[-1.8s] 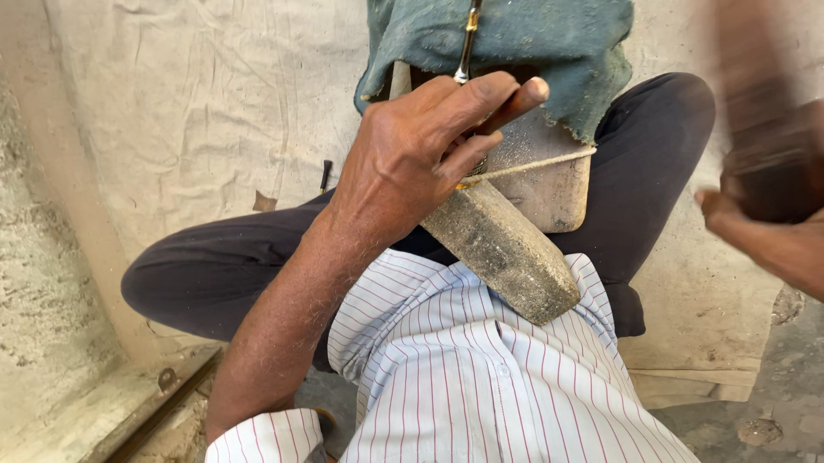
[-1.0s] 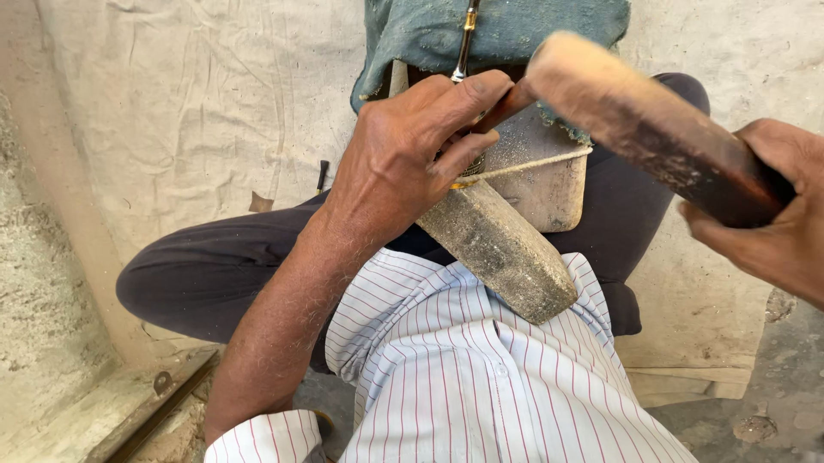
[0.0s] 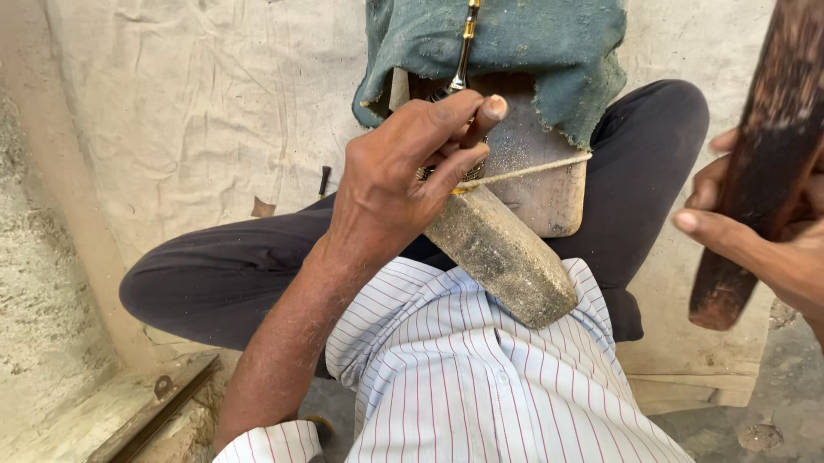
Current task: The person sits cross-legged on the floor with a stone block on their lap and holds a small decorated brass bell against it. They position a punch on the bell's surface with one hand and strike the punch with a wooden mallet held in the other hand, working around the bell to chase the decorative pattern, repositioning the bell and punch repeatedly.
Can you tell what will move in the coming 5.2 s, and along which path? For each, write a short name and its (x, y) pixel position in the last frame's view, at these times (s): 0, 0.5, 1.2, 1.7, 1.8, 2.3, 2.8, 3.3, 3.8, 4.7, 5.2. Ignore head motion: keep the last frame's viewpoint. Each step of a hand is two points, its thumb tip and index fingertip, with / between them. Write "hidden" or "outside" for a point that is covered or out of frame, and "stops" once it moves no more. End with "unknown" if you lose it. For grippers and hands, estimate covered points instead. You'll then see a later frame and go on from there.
dark wooden mallet: (766, 154) (707, 131) (785, 132) (774, 56) (801, 83) (793, 71) (792, 176) (813, 84) (744, 91) (822, 60) (694, 70)
wooden-handled punch: (480, 125) (474, 136) (472, 74) (508, 71) (507, 71) (510, 76) (511, 74) (515, 77) (508, 82) (496, 71) (493, 72)
left hand: (485, 153)/(486, 95) (482, 151)/(483, 111) (485, 123)/(482, 46) (494, 121)/(503, 38) (495, 121)/(502, 40) (493, 124)/(508, 37) (498, 119)/(511, 36) (496, 122)/(518, 34) (490, 126)/(511, 46) (484, 123)/(492, 38) (484, 122)/(496, 34)
right hand: (678, 216)/(709, 164) (690, 228)/(722, 196) (701, 181)/(723, 144) (747, 139)/(742, 86) (751, 142)/(742, 92) (755, 147)/(744, 102) (760, 146)/(754, 106) (754, 159)/(755, 123) (775, 181)/(777, 155) (781, 141)/(779, 129) (778, 132)/(770, 101)

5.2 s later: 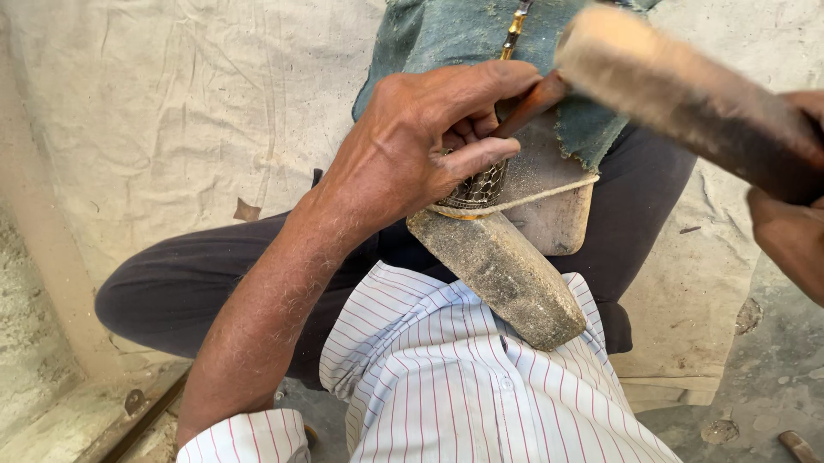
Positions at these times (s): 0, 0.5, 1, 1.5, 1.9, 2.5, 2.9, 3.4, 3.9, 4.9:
dark wooden mallet: (695, 105) (793, 88) (691, 106) (811, 86) (751, 203) (776, 200) (754, 245) (686, 179) (601, 265) (601, 265)
wooden-handled punch: (528, 109) (525, 105) (517, 109) (521, 106) (516, 134) (538, 148) (538, 148) (556, 175) (440, 217) (452, 213)
left hand: (512, 155)/(537, 75) (510, 153)/(534, 79) (507, 153)/(525, 77) (503, 154)/(527, 75) (510, 173)/(520, 104) (520, 176)/(546, 128) (528, 179)/(553, 131) (534, 188)/(556, 159) (439, 220)/(443, 196) (442, 215)/(449, 193)
right hand: (767, 170)/(762, 140) (765, 162)/(769, 140) (756, 158)/(763, 138) (746, 161)/(759, 142) (626, 200)/(666, 178) (680, 236)/(701, 214) (677, 213)/(700, 224) (659, 250)/(693, 219) (602, 260)/(622, 228) (606, 205)/(616, 165)

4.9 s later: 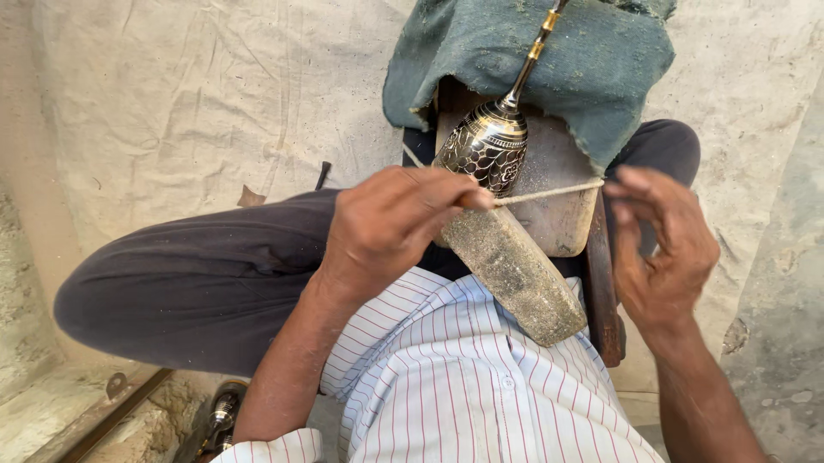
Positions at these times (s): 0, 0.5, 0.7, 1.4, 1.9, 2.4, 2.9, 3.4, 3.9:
dark wooden mallet: (601, 270) (728, 239) (781, 274) (740, 199) outside (730, 196) outside outside (813, 145)
wooden-handled punch: (469, 199) (512, 152) (530, 160) (541, 175) (545, 171) (543, 170) (546, 168) (543, 140) (545, 154)
left hand: (457, 202)/(468, 179) (506, 186)/(516, 122) (521, 187)/(542, 138) (533, 191)/(564, 152) (542, 189)/(567, 155) (536, 184)/(566, 139) (534, 191)/(562, 149) (528, 176)/(555, 108) (525, 189)/(555, 130)
right hand: (612, 208)/(624, 169) (675, 286)/(761, 225) (702, 278)/(756, 242) (784, 242)/(795, 200) (786, 235)/(799, 196) (768, 234)/(787, 224) (767, 230)/(786, 217) (788, 202)/(809, 177) (793, 208)/(791, 177)

